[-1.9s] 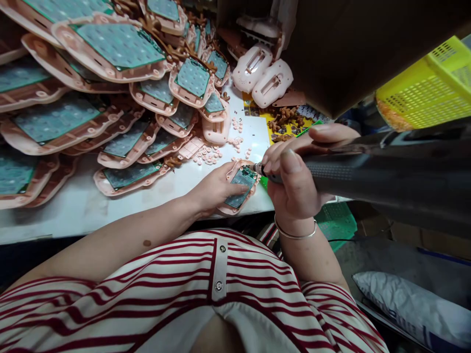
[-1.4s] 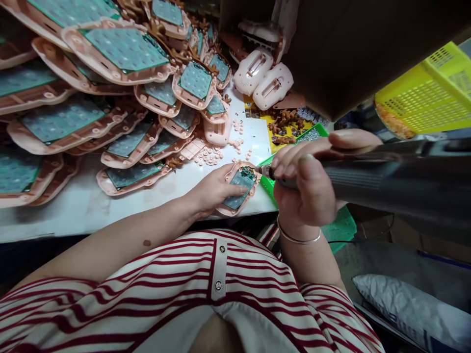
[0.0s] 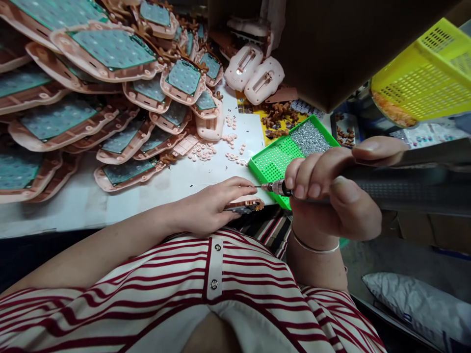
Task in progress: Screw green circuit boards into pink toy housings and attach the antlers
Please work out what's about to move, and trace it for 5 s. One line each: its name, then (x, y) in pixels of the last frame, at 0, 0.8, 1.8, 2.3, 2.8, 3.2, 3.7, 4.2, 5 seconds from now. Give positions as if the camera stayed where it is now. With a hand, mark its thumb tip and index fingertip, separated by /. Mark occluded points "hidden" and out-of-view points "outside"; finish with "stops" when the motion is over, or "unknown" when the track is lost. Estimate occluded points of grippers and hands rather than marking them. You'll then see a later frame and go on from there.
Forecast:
grey electric screwdriver: (394, 182) (397, 192) (373, 190) (379, 174) (384, 188) (390, 145) (381, 130) (389, 136) (392, 222)
pink housing with fitted circuit board: (244, 205) (247, 209) (237, 201) (238, 202) (239, 203) (235, 189) (232, 175) (233, 174) (231, 170)
left hand: (238, 211)/(261, 194) (242, 215)/(264, 198) (252, 206)/(250, 196) (253, 206)/(252, 198) (254, 207)/(253, 199) (248, 190)/(250, 175) (243, 172)/(240, 159) (246, 170)/(240, 156) (243, 167)/(236, 152)
right hand: (331, 182)/(367, 158) (329, 190)/(356, 165) (258, 179)/(275, 154) (268, 179)/(283, 154) (274, 186)/(295, 167) (303, 145)/(321, 131) (291, 145)/(297, 129) (291, 147)/(300, 133) (297, 206)/(326, 181)

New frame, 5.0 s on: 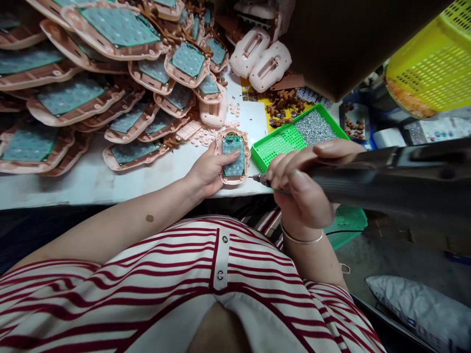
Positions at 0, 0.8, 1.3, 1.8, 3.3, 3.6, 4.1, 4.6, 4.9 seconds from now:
grey electric screwdriver: (386, 181) (374, 180) (393, 174) hidden hidden hidden hidden hidden hidden
pink housing with fitted circuit board: (233, 156) (233, 156) (234, 157) (230, 179) (220, 160) (217, 160) (216, 156) (207, 152) (204, 152)
brown plastic antlers: hidden hidden hidden hidden hidden hidden hidden (247, 140) (229, 142)
green circuit board with brown back: (290, 81) (290, 81) (290, 81) (290, 81) (294, 85) (287, 84) (280, 87) stops
left hand: (245, 152)/(239, 138) (247, 154)/(238, 139) (247, 154)/(240, 140) (241, 186)/(246, 163) (229, 156)/(234, 146) (227, 156)/(231, 145) (227, 155)/(231, 143) (216, 151)/(225, 139) (211, 146)/(220, 138)
right hand: (293, 176)/(323, 149) (257, 171)/(272, 150) (283, 166)/(296, 134) unknown

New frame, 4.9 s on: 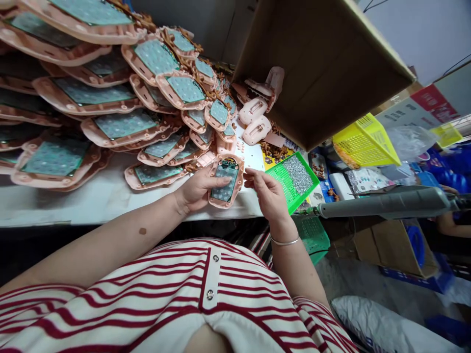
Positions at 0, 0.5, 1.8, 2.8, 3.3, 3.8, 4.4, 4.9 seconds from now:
pink housing with fitted circuit board: (225, 181) (228, 189) (231, 194) (229, 203) stops
brown plastic antlers: (247, 176) (259, 164) (249, 169) (250, 181) (246, 182) hidden hidden (243, 181)
left hand: (236, 179)/(237, 171) (239, 190)/(242, 179) (240, 200)/(242, 184) (238, 210)/(241, 199) stops
right hand: (253, 175)/(247, 170) (255, 178)/(261, 174) (250, 180)/(253, 176) (246, 182)/(245, 173) (238, 182)/(239, 176) (241, 183)/(242, 181) (237, 182)/(238, 178) (256, 176)/(246, 173)

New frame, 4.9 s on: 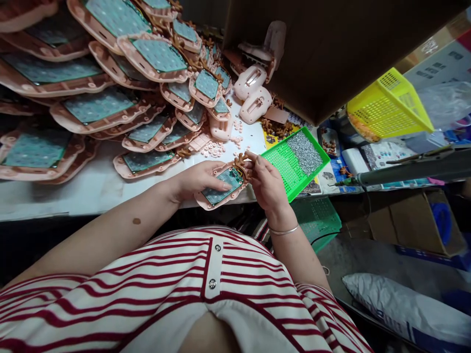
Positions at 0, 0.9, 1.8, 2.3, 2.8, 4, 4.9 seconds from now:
pink housing with fitted circuit board: (222, 185) (227, 180) (224, 151) (227, 170) stops
brown plastic antlers: (241, 163) (244, 160) (238, 138) hidden hidden hidden (234, 144)
pink toy housing shell: (255, 105) (255, 105) (256, 109) (267, 85) (219, 107) (237, 165) (245, 184)
green circuit board with brown back: (277, 115) (277, 115) (264, 121) (251, 127) (227, 167) (219, 204) (248, 218)
left hand: (235, 190)/(237, 184) (234, 178)/(233, 154) (237, 169)/(241, 160) (259, 142)/(245, 70) (231, 109)/(240, 99) (224, 191)/(260, 144) (254, 180)/(260, 173)
right hand: (255, 156)/(245, 154) (269, 164)/(279, 149) (258, 95)/(263, 89) (294, 34)/(280, 35) (259, 144)/(222, 148) (218, 201)/(204, 191) (254, 184)/(254, 178)

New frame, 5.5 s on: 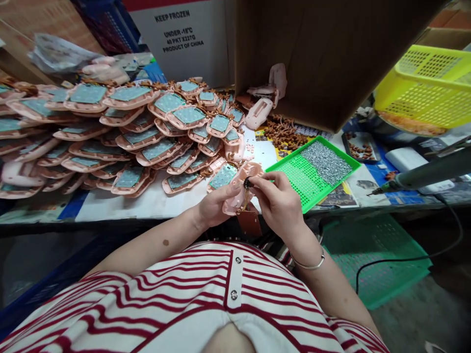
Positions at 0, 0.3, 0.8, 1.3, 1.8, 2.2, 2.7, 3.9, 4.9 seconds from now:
pink toy housing shell: (241, 189) (243, 191) (242, 196) (244, 200) (239, 190) (231, 205) (240, 213) (243, 216) (243, 215)
green circuit board with brown back: (249, 222) (254, 207) (255, 216) (256, 214) (257, 213) (257, 210) (269, 182) (268, 185) (262, 189)
small round black speaker: (248, 183) (257, 178) (255, 181) (251, 183) (242, 175) (242, 187) (248, 200) stops
left hand: (242, 183)/(254, 187) (242, 185)/(255, 180) (245, 189)/(261, 181) (248, 193)/(260, 184) (246, 171)/(248, 170) (249, 186)/(247, 184) (258, 207)/(257, 203) (257, 204)/(254, 204) (253, 207)/(253, 202)
right hand: (255, 188)/(248, 179) (262, 185)/(258, 175) (260, 188)/(257, 178) (256, 187)/(251, 179) (251, 197)/(257, 168) (259, 243)/(247, 202) (269, 172)/(268, 171) (266, 177)/(272, 181) (260, 187)/(259, 184)

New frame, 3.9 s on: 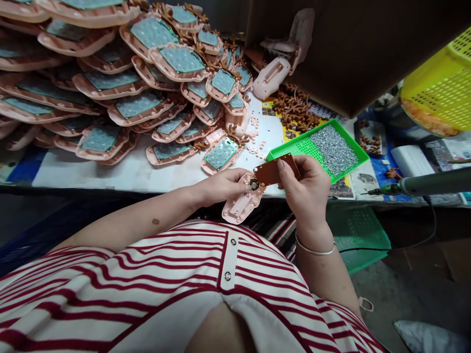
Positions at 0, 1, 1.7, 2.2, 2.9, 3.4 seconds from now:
green circuit board with brown back: (277, 170) (270, 173) (247, 189) (246, 190) (243, 193) (239, 195)
left hand: (261, 189)/(256, 188) (255, 191)/(256, 186) (254, 187)/(257, 178) (257, 185)/(258, 177) (249, 187)/(255, 180) (251, 189)/(253, 183)
right hand: (276, 160)/(282, 165) (268, 171)/(268, 167) (241, 206)/(238, 198) (242, 208)/(237, 199) (238, 211)/(236, 203) (229, 213)/(245, 175)

